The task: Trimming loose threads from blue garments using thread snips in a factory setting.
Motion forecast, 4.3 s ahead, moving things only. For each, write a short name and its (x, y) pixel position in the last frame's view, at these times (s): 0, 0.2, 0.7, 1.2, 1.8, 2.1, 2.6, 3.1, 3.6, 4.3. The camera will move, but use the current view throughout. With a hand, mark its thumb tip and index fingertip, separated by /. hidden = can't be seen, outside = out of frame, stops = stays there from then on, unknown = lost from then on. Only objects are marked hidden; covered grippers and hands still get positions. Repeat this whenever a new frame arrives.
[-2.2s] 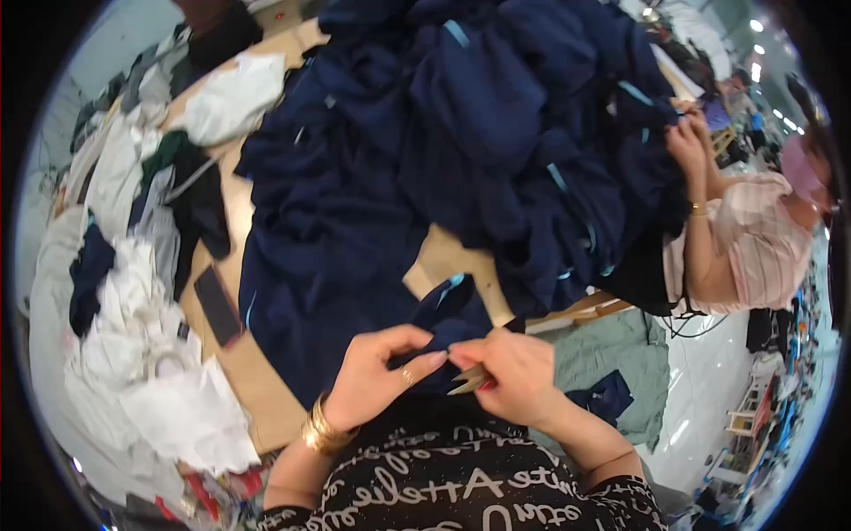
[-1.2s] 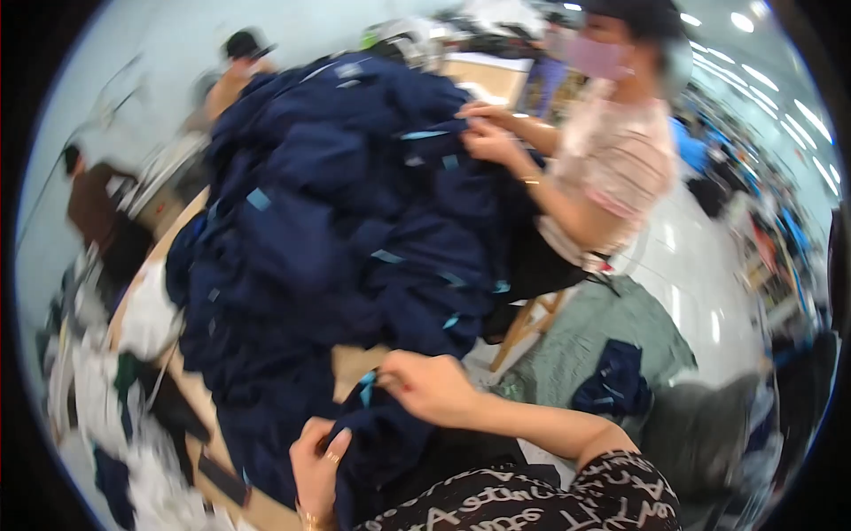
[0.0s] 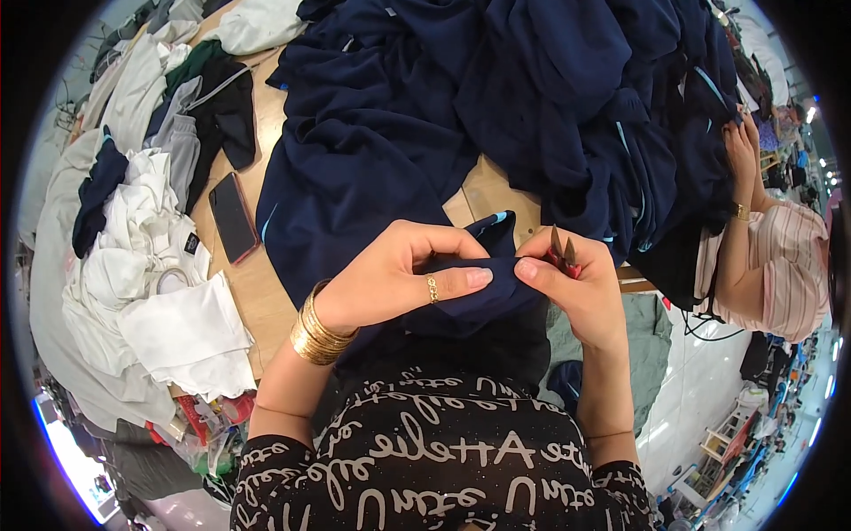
red-handled thread snips: (564, 255) (572, 263) (535, 364) (522, 300) (548, 310) (553, 306) (544, 314) (525, 283) (521, 285) (561, 308)
navy garment with light blue trim: (379, 212) (377, 214) (371, 210) (364, 204) (364, 222) stops
left hand: (486, 279)/(488, 276) (481, 288)/(482, 267) (457, 284)/(460, 278) (422, 258)/(404, 241) (465, 275)/(454, 272) (476, 288)/(461, 282) (473, 286)/(462, 248) (476, 288)/(449, 203) (473, 284)/(449, 203) (476, 291)/(449, 204)
right hand: (516, 264)/(521, 269) (513, 274)/(524, 262) (494, 319)/(505, 305) (471, 301)/(491, 291) (495, 298)/(501, 281) (504, 292)/(511, 279) (502, 321)/(505, 314) (510, 290)/(527, 276) (506, 291)/(521, 277) (500, 296)/(519, 269)

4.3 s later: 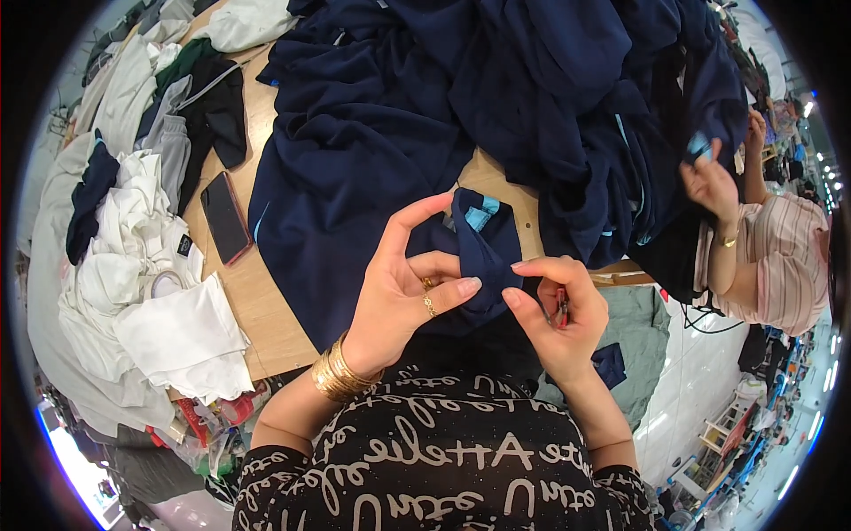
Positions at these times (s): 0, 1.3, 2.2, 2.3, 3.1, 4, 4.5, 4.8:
red-handled thread snips: (561, 307) (522, 300) (656, 296) (662, 292) (679, 246) (677, 217) stops
navy garment with light blue trim: (359, 219) (398, 204) stops
navy garment with light blue trim: (707, 113) (707, 113) (707, 113) (707, 113) (712, 150) stops
left hand: (474, 290)/(446, 201) (414, 217)/(402, 181) (631, 165)/(637, 179) (629, 156)/(633, 166) (658, 172)/(648, 146) (666, 195)/(656, 152) stops
right hand: (498, 295)/(518, 267) (521, 301)/(521, 281) (635, 263)/(645, 255) (642, 260)/(651, 252) (666, 221)/(674, 208) (669, 207)/(679, 211) stops

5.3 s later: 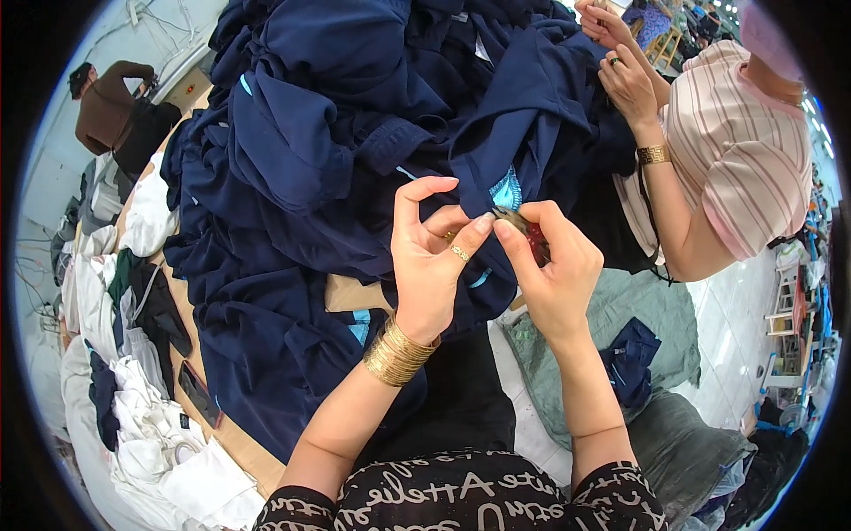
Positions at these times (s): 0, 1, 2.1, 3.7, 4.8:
red-handled thread snips: (523, 230) hidden (479, 342) (400, 372) (405, 374)
navy garment with light blue trim: (282, 352) (282, 352) (282, 352) (271, 370) (266, 379)
navy garment with light blue trim: (532, 114) (558, 107) (539, 86) (442, 149) (442, 149)
left hand: (486, 221)/(448, 179) (496, 232)/(458, 187) (475, 212)/(452, 178) (305, 343)/(318, 343) (339, 386)/(334, 357)
right hand: (500, 222)/(521, 226) (512, 227)/(524, 236) (458, 350)/(473, 329) (375, 372)/(377, 361) (372, 375)/(377, 356)

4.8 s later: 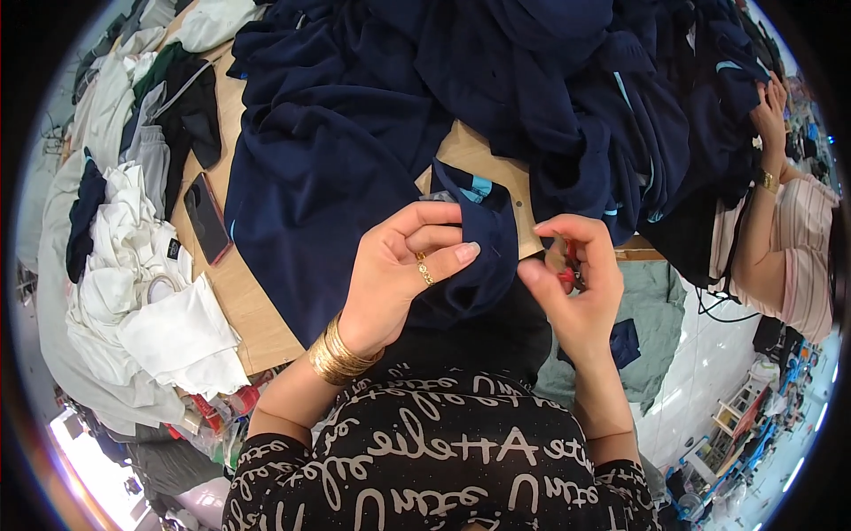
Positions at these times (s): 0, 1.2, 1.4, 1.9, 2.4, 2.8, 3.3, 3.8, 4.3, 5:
red-handled thread snips: (568, 269) (536, 256) (527, 258) (521, 260) (540, 250) (559, 276) (517, 255) (496, 284) (480, 307) (531, 268)
navy garment with light blue trim: (348, 212) (350, 210) (350, 210) (349, 209) (351, 210) (350, 211) (347, 212) (344, 212) (369, 232) (371, 265)
left hand: (469, 254)/(467, 216) (462, 242)/(465, 209) (462, 242)/(466, 205) (467, 243)/(479, 212) (468, 243)/(477, 209) (465, 245)/(466, 206) (458, 243)/(465, 204) (457, 239)/(466, 202) (357, 198)/(350, 151) (477, 218)/(501, 168)
right hand: (523, 256)/(541, 236) (518, 262)/(534, 250) (510, 260)/(526, 251) (505, 264)/(523, 252) (515, 254)/(530, 248) (494, 271)/(525, 230) (494, 258)/(514, 250) (530, 257)/(543, 231) (459, 305)/(453, 279) (502, 277)/(500, 264)

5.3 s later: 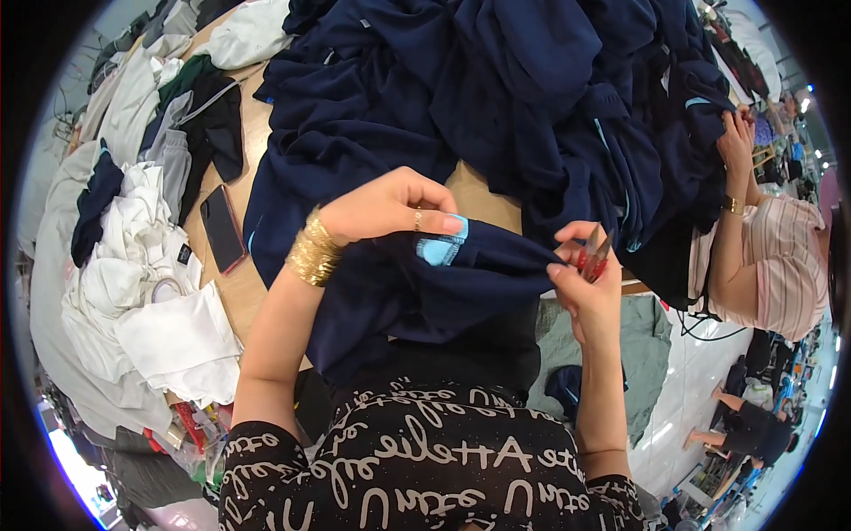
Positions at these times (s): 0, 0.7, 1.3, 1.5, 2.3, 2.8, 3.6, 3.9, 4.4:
red-handled thread snips: (593, 256) (599, 243) (591, 245) (580, 243) (528, 285) (533, 288) (513, 274) stops
navy garment with light blue trim: (392, 272) (366, 284) (368, 294) (367, 298) (357, 239) (362, 233) stops
left hand: (460, 227)/(450, 241) (418, 242)/(444, 211) (448, 270)/(444, 278) (450, 269)/(447, 281) (468, 274)/(464, 284) (484, 252)/(488, 257) (485, 258)/(490, 254) stops
right hand: (551, 265)/(560, 241) (561, 251)/(548, 241) (551, 250)/(541, 237) (539, 245)/(536, 231) (489, 283)/(498, 276) (511, 289)/(539, 265) (494, 279)/(525, 267) (496, 278)/(523, 269) (497, 281)/(520, 276)

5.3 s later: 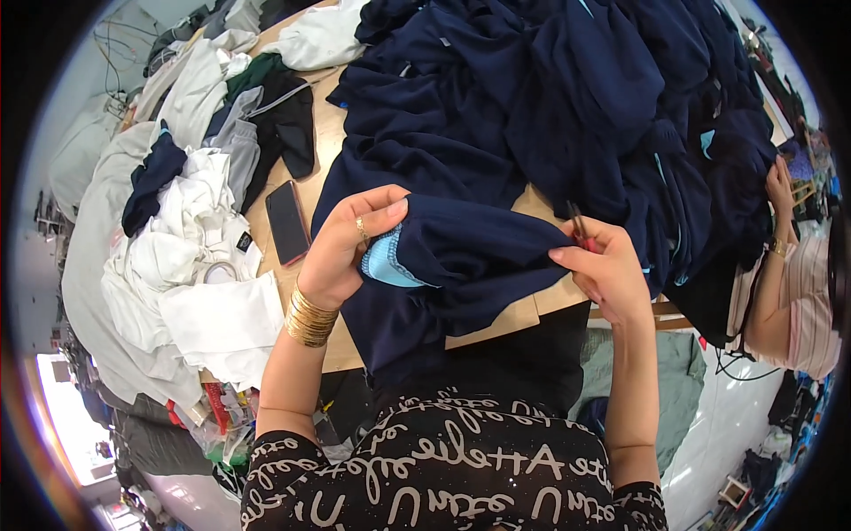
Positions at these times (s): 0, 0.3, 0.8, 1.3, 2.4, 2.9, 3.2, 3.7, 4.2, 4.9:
red-handled thread snips: (581, 231) (608, 209) (600, 203) (546, 274) (643, 221) (573, 212) (549, 210) (662, 162) (450, 316) (444, 301)
navy garment with light blue trim: (432, 259) (429, 259) (430, 259) (417, 236) (449, 262) (419, 263) (418, 257) (413, 210) (395, 225) (436, 206)
left hand: (401, 203)/(417, 207) (393, 213)/(411, 201) (384, 185)/(391, 160) (449, 274)/(457, 250) (374, 179)/(377, 211) (315, 236)/(314, 228) (330, 201)/(316, 193) (282, 194)/(277, 175) (347, 311)/(349, 317) (408, 297)/(406, 289)
right hand: (556, 253)/(557, 243) (581, 229)/(581, 217) (585, 204)/(595, 190) (531, 280)/(532, 258) (616, 225)/(607, 228) (622, 297)/(627, 297) (529, 219)/(540, 210) (631, 157)/(643, 139) (441, 312)/(435, 299) (430, 315)/(443, 296)

